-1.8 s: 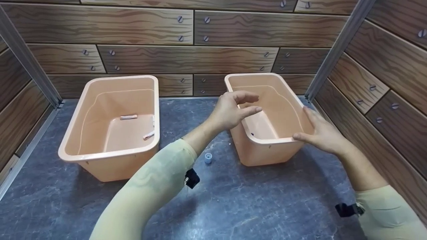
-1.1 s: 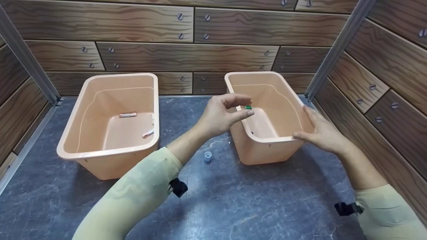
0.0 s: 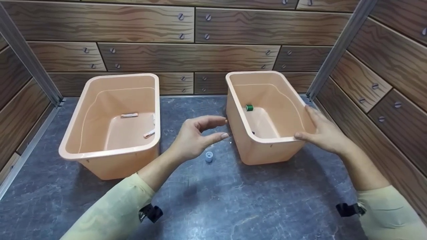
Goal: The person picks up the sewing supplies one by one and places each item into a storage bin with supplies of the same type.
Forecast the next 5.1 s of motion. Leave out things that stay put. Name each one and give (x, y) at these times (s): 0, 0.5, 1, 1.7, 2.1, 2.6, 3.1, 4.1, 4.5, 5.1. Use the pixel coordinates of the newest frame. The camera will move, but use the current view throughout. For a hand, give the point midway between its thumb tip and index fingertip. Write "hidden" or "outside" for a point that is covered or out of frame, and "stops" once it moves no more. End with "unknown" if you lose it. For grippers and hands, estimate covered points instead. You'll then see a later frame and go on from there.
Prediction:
left hand: (233, 131) (227, 138) (223, 145) (220, 151) (220, 154) (219, 156) stops

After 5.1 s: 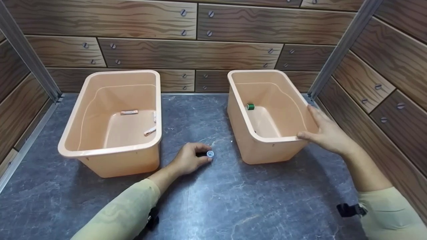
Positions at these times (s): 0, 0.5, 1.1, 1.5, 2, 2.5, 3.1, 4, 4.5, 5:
small light blue thread spool: (210, 154) (210, 154) (210, 153) (210, 152) (211, 150) (215, 139) (225, 117) (242, 105) (256, 101) (265, 99)
left hand: (218, 156) (218, 156) (218, 155) (218, 155) (219, 153) (224, 143) (234, 121) (251, 110) (264, 108) (272, 105)

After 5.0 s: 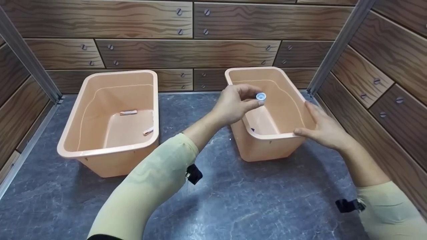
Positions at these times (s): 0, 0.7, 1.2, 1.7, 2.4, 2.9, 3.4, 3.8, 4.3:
small light blue thread spool: (261, 97) (264, 97) (264, 96) (263, 96) (264, 90) (265, 95) (253, 122) hidden hidden
left hand: (268, 103) (272, 102) (272, 101) (271, 101) (272, 96) (272, 99) (272, 99) (272, 94) (266, 88)

